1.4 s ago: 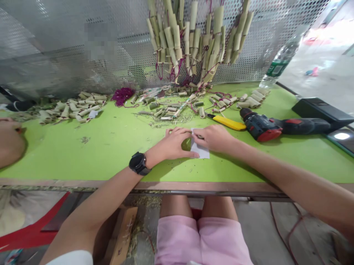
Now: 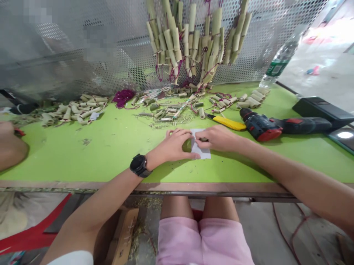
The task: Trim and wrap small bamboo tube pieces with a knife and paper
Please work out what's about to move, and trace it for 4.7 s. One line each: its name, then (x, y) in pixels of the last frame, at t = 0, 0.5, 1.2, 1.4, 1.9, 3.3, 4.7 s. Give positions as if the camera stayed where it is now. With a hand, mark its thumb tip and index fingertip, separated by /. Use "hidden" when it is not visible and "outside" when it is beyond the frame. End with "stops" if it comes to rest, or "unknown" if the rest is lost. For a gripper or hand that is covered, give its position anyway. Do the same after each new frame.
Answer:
short green bamboo tube: (204, 139) (208, 132) (212, 129) (203, 126) (197, 131) (196, 127) (202, 135)
left hand: (199, 157)/(193, 142) (200, 157)/(193, 142) (201, 157)/(194, 143) (202, 155)/(196, 140) (199, 135)/(193, 133) (196, 135)/(193, 128) (200, 154)/(196, 135)
right hand: (195, 141)/(199, 144) (199, 135)/(203, 140) (203, 131)/(209, 136) (199, 122)/(203, 129) (198, 128)/(197, 126) (197, 132)/(196, 127) (200, 137)/(200, 136)

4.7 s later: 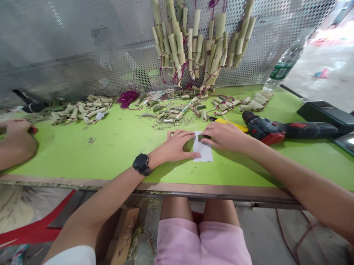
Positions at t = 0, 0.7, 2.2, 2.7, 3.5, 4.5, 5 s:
short green bamboo tube: (204, 138) (199, 144) (201, 135) (197, 142) (200, 138) (196, 143) (199, 138)

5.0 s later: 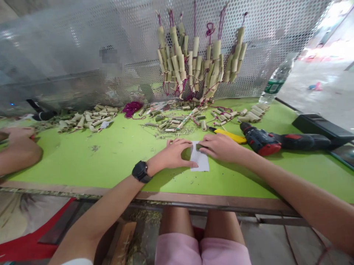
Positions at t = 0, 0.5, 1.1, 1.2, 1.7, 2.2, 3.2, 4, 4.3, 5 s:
short green bamboo tube: (200, 147) (206, 141) (197, 152) (199, 149) (205, 143) (207, 141) (207, 143) (205, 142) (198, 151) (201, 149)
right hand: (200, 150)/(200, 150) (203, 145)/(204, 145) (200, 151)/(200, 150) (200, 151)/(200, 150) (203, 147)/(204, 147) (205, 145)/(205, 146) (206, 145)/(206, 145) (204, 145)/(204, 145) (198, 152)/(198, 150) (200, 152)/(199, 151)

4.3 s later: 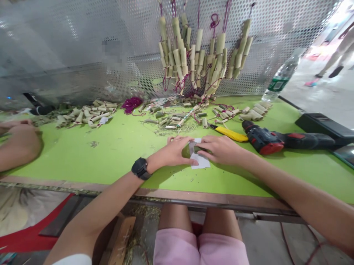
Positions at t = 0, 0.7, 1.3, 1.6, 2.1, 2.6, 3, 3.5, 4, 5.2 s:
short green bamboo tube: (198, 149) (201, 147) (198, 149) (195, 154) (199, 146) (205, 141) (206, 141) (202, 146) stops

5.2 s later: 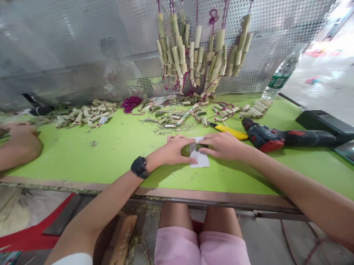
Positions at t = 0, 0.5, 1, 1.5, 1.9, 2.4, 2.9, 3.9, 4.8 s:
short green bamboo tube: (200, 146) (206, 140) (202, 146) (200, 149) (199, 150) (205, 141) (205, 141) (198, 153) (199, 150)

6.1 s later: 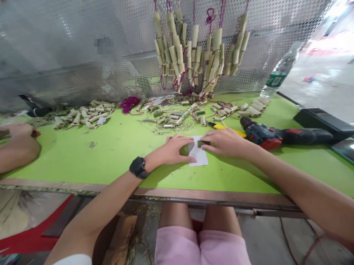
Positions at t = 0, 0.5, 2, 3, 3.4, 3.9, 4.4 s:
short green bamboo tube: (202, 143) (205, 139) (195, 139) (197, 138) (199, 139) (195, 138) (195, 136)
left hand: (198, 162)/(197, 145) (198, 161)/(196, 144) (197, 147)/(194, 139) (194, 141)/(192, 144) (196, 146)/(191, 143) (196, 145)/(192, 136) (196, 142)/(191, 135)
right hand: (202, 146)/(201, 145) (204, 143)/(204, 143) (196, 140)/(197, 149) (197, 141)/(191, 133) (196, 146)/(191, 139) (199, 142)/(192, 134) (199, 140)/(194, 132)

